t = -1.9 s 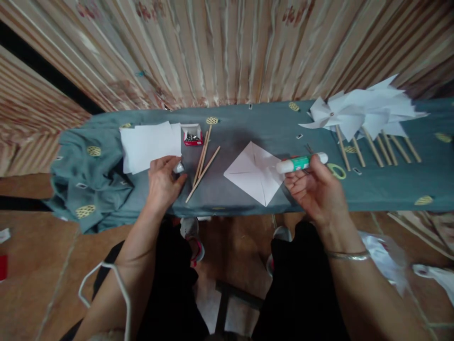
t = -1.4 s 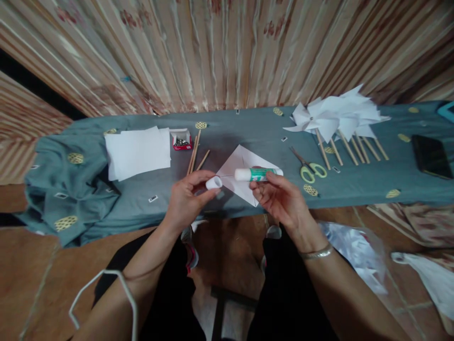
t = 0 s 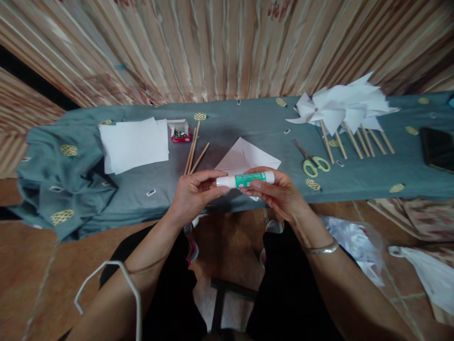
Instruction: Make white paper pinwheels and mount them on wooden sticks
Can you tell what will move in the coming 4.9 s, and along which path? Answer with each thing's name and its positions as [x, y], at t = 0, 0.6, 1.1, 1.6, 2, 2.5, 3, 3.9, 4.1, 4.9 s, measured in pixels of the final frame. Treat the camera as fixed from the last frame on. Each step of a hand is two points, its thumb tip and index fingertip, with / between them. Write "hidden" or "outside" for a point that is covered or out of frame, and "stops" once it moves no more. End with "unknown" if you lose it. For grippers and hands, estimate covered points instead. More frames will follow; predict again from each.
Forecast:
green and white glue stick: [248, 179] [211, 175] [168, 167] [169, 158] stops
white glue stick cap: [223, 182] [193, 181] [171, 172] [154, 165] stops
white paper square with diagonal cuts: [248, 165] [248, 165] [248, 165] [250, 161] [249, 156] stops
left hand: [233, 192]/[228, 177] [210, 184]/[205, 174] [197, 181]/[190, 162] [248, 194]/[250, 185] [246, 186]/[250, 186] [242, 177]/[244, 178] [243, 173]/[244, 176] [244, 172]/[242, 176] [243, 172]/[243, 176] [245, 173]/[247, 176]
right hand: [251, 183]/[248, 175] [238, 189]/[235, 180] [267, 196]/[253, 180] [259, 198]/[256, 179] [250, 199]/[250, 172] [252, 185]/[250, 178] [254, 176]/[251, 178] [254, 176]/[247, 174] [253, 177]/[248, 174] [253, 179]/[245, 168]

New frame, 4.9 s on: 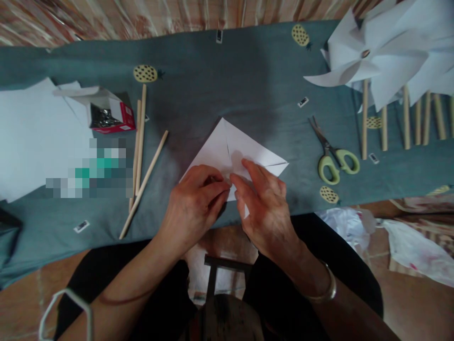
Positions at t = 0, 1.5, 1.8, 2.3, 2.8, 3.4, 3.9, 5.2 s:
white paper square with diagonal cuts: [232, 170] [222, 185] [221, 187] [221, 187] [222, 186] [222, 180] [221, 180] [218, 193]
left hand: [228, 190]/[232, 191] [204, 214]/[218, 207] [200, 217]/[212, 212] [208, 229]/[221, 209] [202, 211]/[215, 199] [203, 186]/[208, 164] [204, 189]/[209, 166] [220, 232]/[225, 221]
right hand: [242, 194]/[230, 177] [256, 211]/[246, 189] [255, 212]/[244, 190] [255, 213]/[240, 192] [220, 235]/[223, 203] [217, 228]/[207, 203] [241, 215]/[234, 213] [274, 215]/[259, 198]

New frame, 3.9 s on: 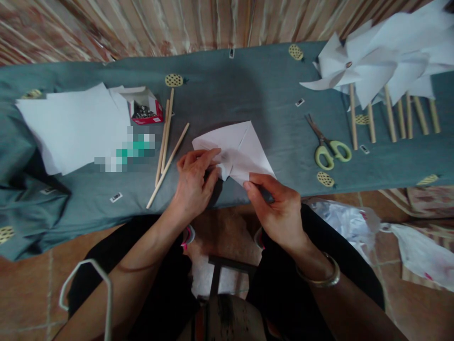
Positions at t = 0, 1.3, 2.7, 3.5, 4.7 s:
white paper square with diagonal cuts: [231, 161] [229, 170] [225, 172] stops
left hand: [217, 169]/[221, 152] [230, 204]/[235, 192] [222, 207]/[231, 194] [222, 206]/[231, 196] [223, 204]/[228, 194]
right hand: [248, 185]/[243, 184] [276, 187]/[263, 174] [237, 185]/[235, 191] [236, 183]/[233, 191] [235, 184]/[225, 182]

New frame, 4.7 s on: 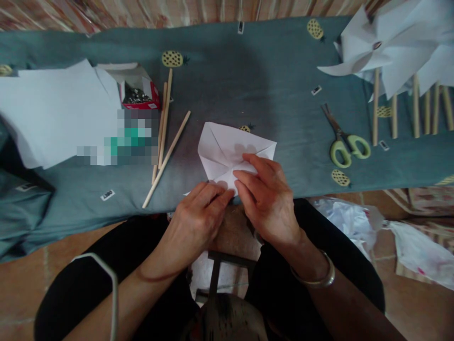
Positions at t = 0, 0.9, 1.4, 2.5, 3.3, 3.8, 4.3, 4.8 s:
white paper square with diagonal cuts: [231, 168] [230, 167] [231, 169] [239, 155] [252, 157] [254, 154] [252, 152] [249, 151]
left hand: [228, 204]/[233, 193] [227, 204]/[233, 193] [227, 201]/[234, 193] [219, 175]/[230, 170] [229, 188]/[238, 182] [253, 193]/[257, 184] [247, 186]/[253, 181] [246, 194]/[259, 178]
right hand: [242, 182]/[230, 179] [238, 183]/[227, 174] [245, 185]/[229, 173] [290, 164]/[285, 152] [287, 189]/[286, 175] [291, 189]/[270, 176] [272, 183]/[264, 176] [264, 171]/[260, 173]

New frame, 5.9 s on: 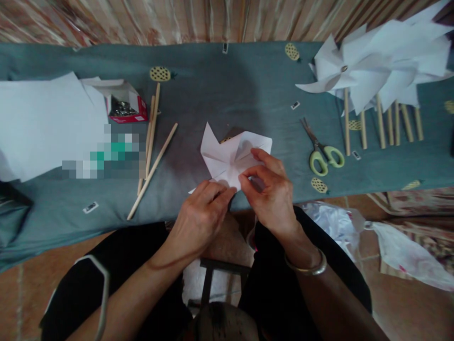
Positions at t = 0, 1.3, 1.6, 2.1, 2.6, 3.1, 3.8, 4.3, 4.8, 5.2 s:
left hand: [230, 199]/[236, 190] [231, 197]/[239, 191] [231, 197]/[237, 190] [231, 198]/[236, 189] [230, 197]/[236, 190] [233, 196]/[235, 190] [232, 193]/[237, 188] [229, 197]/[238, 184] [219, 190]/[230, 168] [213, 193]/[219, 172]
right hand: [244, 177]/[242, 180] [241, 178]/[231, 177] [240, 178]/[229, 175] [240, 178]/[230, 171] [240, 183]/[228, 166] [241, 180]/[228, 171] [257, 172]/[237, 152] [272, 188]/[260, 165] [268, 195]/[255, 182] [240, 213]/[249, 175]

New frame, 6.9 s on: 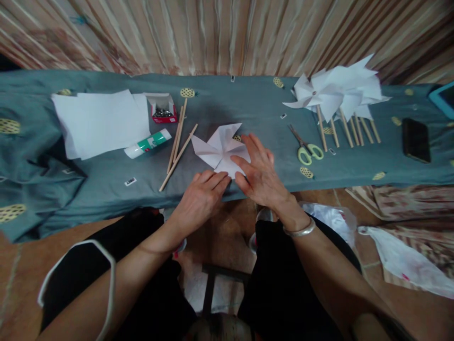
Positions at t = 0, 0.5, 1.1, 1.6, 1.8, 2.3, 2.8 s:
left hand: [224, 189]/[230, 180] [225, 189]/[228, 181] [230, 187]/[232, 178] [238, 178]/[237, 176] [235, 177]/[234, 177] [234, 183]/[233, 183] [231, 184]/[236, 177]
right hand: [236, 174]/[230, 160] [242, 173]/[234, 165] [267, 179]/[257, 172] [264, 180]/[253, 166] [256, 178]/[249, 163] [241, 172]/[243, 174] [236, 168]/[240, 172]

